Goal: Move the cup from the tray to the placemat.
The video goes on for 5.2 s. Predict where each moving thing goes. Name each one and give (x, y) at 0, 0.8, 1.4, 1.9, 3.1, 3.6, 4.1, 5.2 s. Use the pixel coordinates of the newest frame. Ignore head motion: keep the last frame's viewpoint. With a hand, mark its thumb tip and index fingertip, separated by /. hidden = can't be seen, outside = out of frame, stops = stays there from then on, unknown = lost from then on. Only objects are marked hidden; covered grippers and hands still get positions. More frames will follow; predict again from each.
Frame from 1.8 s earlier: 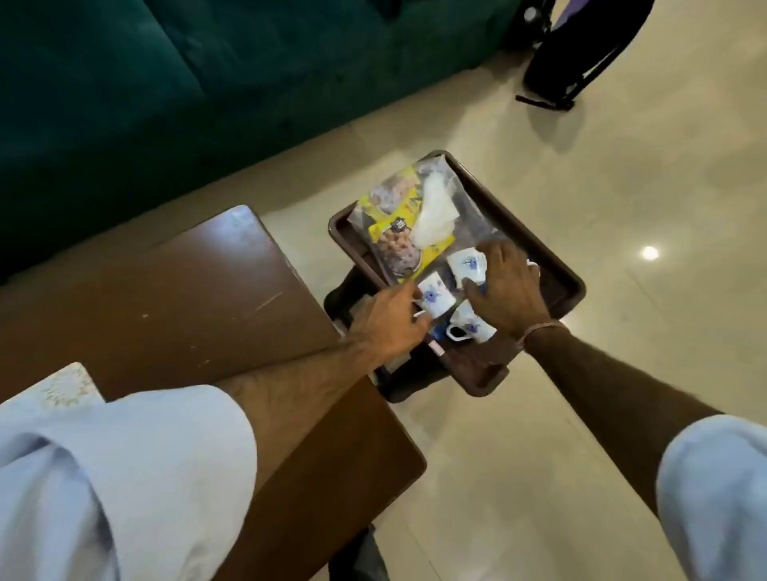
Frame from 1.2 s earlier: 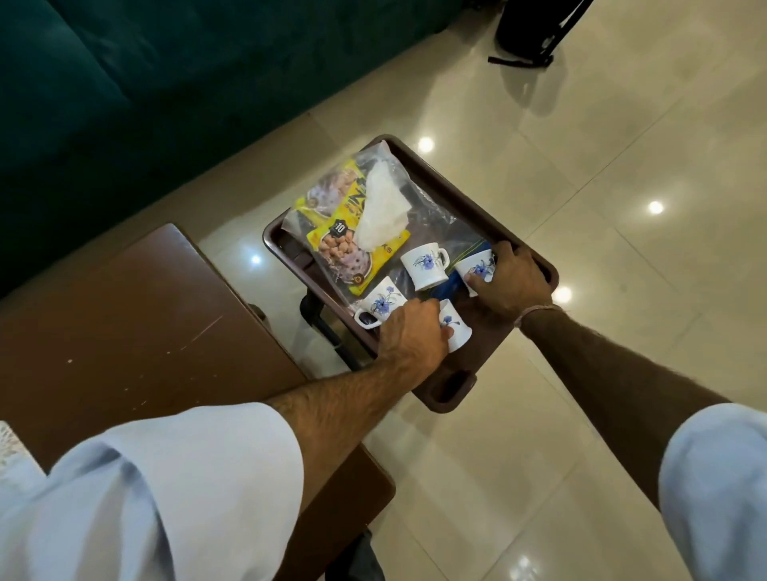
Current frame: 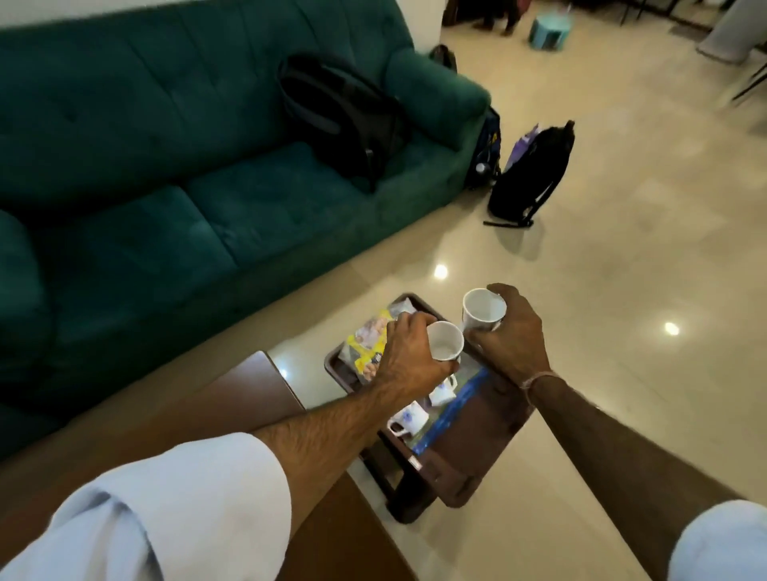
white cup with blue flowers: (445, 341) outside outside outside outside stops
white cup with blue flowers: (483, 310) outside outside outside outside outside stops
left hand: (458, 364)/(434, 324) outside outside outside outside outside outside (416, 414)/(405, 407)
right hand: (466, 328)/(486, 296) outside outside outside outside outside outside (427, 392)/(444, 364)

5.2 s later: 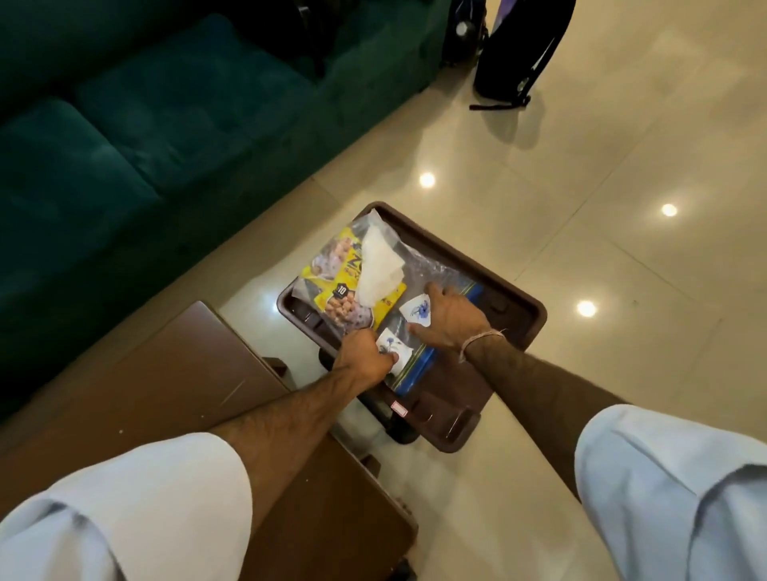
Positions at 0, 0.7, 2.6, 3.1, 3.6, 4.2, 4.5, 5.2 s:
white cup with blue flowers: (393, 349) (371, 316) hidden hidden outside outside outside outside
white cup with blue flowers: (417, 310) (400, 278) outside outside outside outside outside outside
left hand: (397, 355)/(383, 347) (384, 330)/(362, 319) unknown
right hand: (409, 327)/(428, 288) (394, 305)/(416, 255) outside outside outside outside outside outside/(71, 515)

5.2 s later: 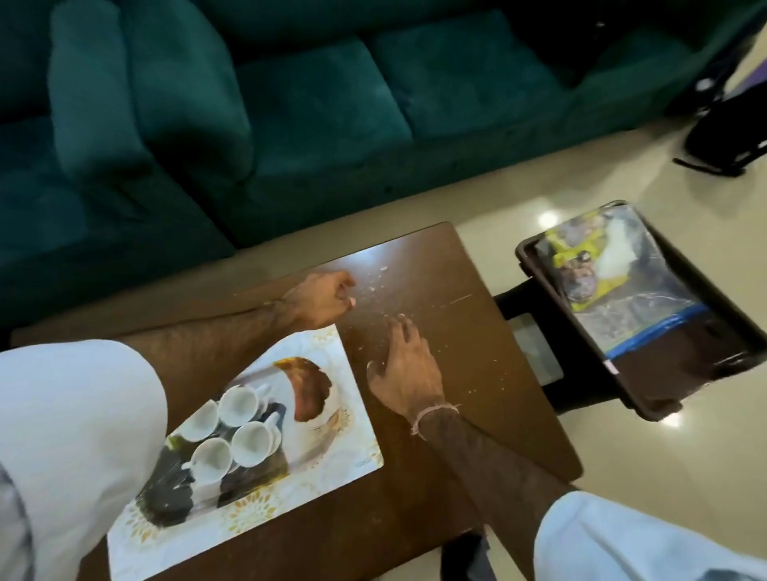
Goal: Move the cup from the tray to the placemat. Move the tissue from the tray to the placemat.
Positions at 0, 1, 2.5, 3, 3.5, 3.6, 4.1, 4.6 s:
white folded tissue: (617, 249) (617, 249) hidden hidden (673, 304) (692, 315) (720, 304) (738, 192)
clear zip bag with blue seal: (617, 281) (648, 275) (633, 255) (626, 255) (616, 261) (610, 265) (600, 273) (600, 273)
left hand: (353, 299)/(351, 286) (651, 332)/(641, 305) (677, 275)/(670, 272) (680, 267)/(669, 267) (667, 282)/(659, 281) (666, 290)/(657, 287) (738, 314)/(710, 310) (735, 210)/(735, 194)
right hand: (371, 363)/(390, 317) (664, 335)/(678, 313) unknown

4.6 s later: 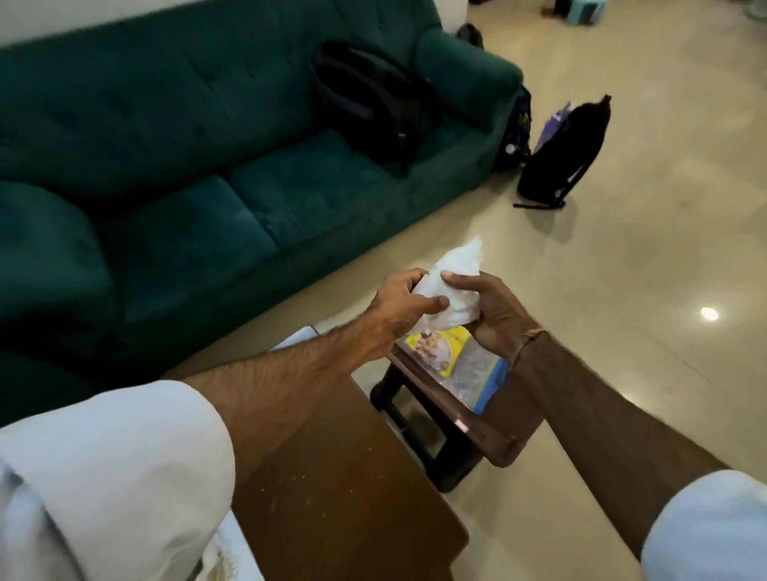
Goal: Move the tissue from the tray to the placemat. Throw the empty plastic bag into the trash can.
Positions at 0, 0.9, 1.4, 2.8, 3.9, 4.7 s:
white folded tissue: (453, 285) (92, 422) (133, 578) outside hidden hidden
left hand: (446, 305)/(441, 294) (53, 463)/(53, 458) outside outside (206, 303)/(177, 271) (466, 327)/(444, 295)
right hand: (442, 274)/(431, 277) (50, 412)/(70, 411) (125, 537)/(151, 524) (145, 570)/(174, 527) (227, 287)/(254, 255) (493, 319)/(501, 306)

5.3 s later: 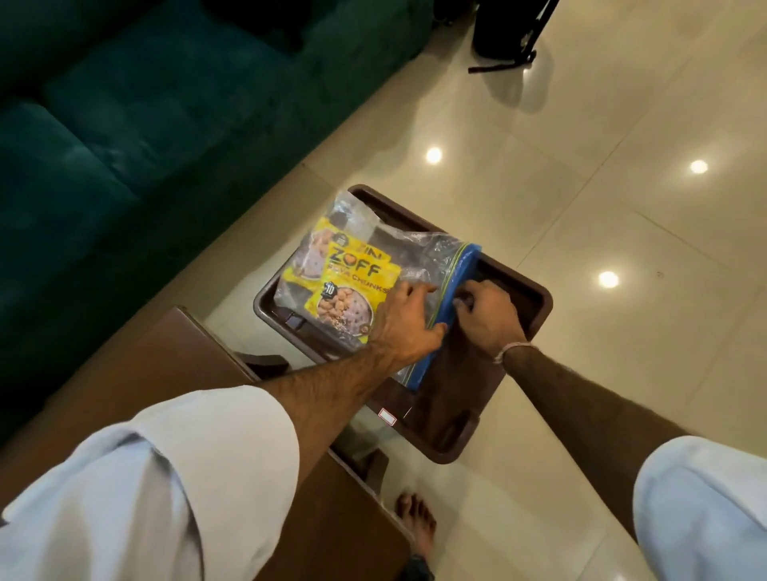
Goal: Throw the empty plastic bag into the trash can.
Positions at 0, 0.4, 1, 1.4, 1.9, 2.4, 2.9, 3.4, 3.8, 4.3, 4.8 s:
clear zip bag with blue seal: (378, 285) (381, 286) (376, 281) (381, 281) (356, 291) (331, 294) (335, 264) (398, 323) (322, 268) outside hidden
yellow soya chunk packets: (345, 281) (345, 281) (346, 286) (354, 293) (426, 313) (425, 354) (425, 354) (425, 354) (425, 354) (425, 354) hidden
left hand: (445, 325)/(432, 286) (312, 234)/(303, 226) (312, 261)/(311, 252) (322, 271)/(307, 264) (260, 275)/(266, 275) (226, 273)/(232, 270) (239, 259)/(220, 264) (321, 321)/(299, 319) (206, 275)/(163, 260) unknown
right hand: (457, 302)/(456, 297) (414, 291)/(415, 287) (363, 268)/(366, 268) (375, 263)/(366, 273) (455, 283)/(444, 286) (450, 275)/(470, 247) (325, 240)/(335, 230) (408, 292)/(415, 262) (339, 212)/(351, 176) unknown

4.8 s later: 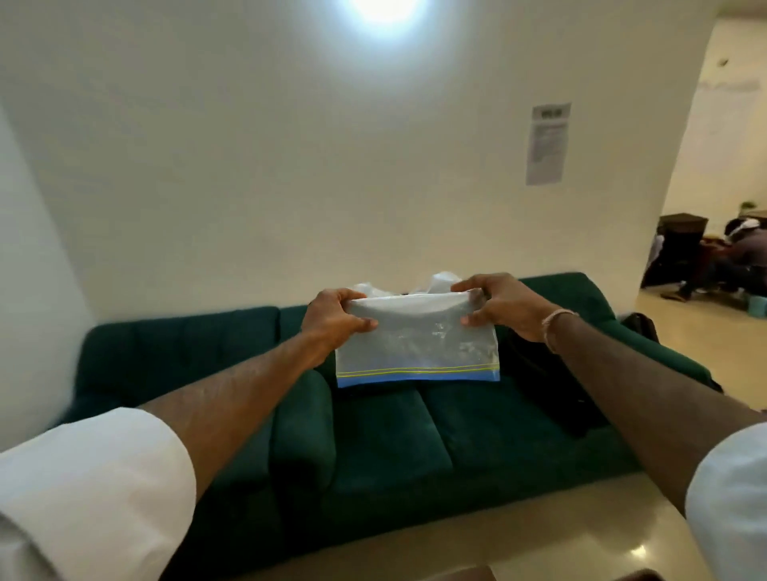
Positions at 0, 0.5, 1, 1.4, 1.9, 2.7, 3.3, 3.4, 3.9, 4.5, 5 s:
clear zip bag with blue seal: (417, 335) (219, 290) outside outside outside outside outside outside outside outside outside
left hand: (378, 327)/(365, 301) (230, 258)/(229, 252) outside outside unknown
right hand: (465, 326)/(454, 297) (247, 206)/(251, 194) outside/(51, 250) outside outside outside outside outside outside outside outside

